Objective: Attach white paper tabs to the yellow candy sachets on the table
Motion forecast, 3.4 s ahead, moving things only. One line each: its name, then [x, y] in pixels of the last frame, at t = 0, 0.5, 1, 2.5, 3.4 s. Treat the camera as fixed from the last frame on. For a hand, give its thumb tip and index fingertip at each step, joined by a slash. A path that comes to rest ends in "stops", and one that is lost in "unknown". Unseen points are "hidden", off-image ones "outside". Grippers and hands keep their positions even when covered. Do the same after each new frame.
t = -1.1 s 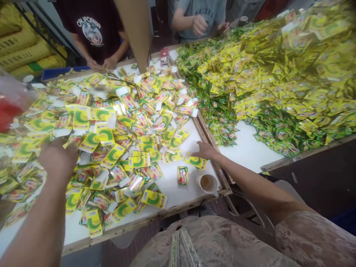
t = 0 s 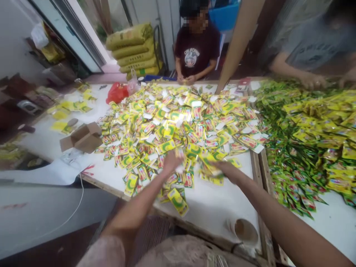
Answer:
yellow candy pack with green swirl: [178, 202] [178, 202] [186, 192] hidden hidden
yellow candy pack with white tab: [131, 184] [131, 184] [133, 183] [145, 181] [160, 185]
left hand: [183, 158]/[177, 154] [133, 170]/[120, 166] [139, 186]/[132, 185] [150, 184]/[149, 178] [162, 187]/[153, 178]
right hand: [208, 160]/[210, 166] [184, 199]/[196, 181] [179, 192]/[181, 193] [191, 186]/[197, 190] [181, 172]/[178, 174]

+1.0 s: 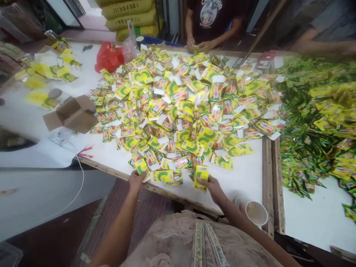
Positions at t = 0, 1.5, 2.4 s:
yellow candy pack with white tab: [142, 168] [159, 168] [171, 170]
left hand: [148, 170]/[139, 170] [165, 171]/[161, 164] [173, 172]/[162, 163]
right hand: [194, 179]/[195, 178] [207, 173]/[213, 176] [196, 158]/[191, 160]

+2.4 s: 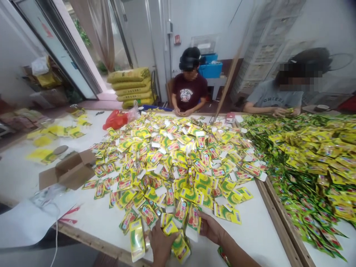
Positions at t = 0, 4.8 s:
right hand: [197, 211]/[193, 214] outside

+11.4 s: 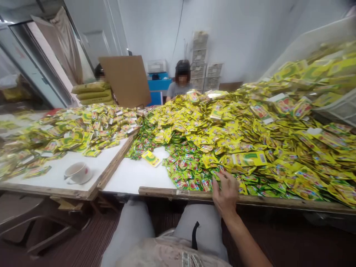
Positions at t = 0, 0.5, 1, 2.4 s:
right hand: [216, 183]/[216, 176] [211, 179]/[212, 175] [209, 179]/[212, 177] [193, 146]/[194, 139]

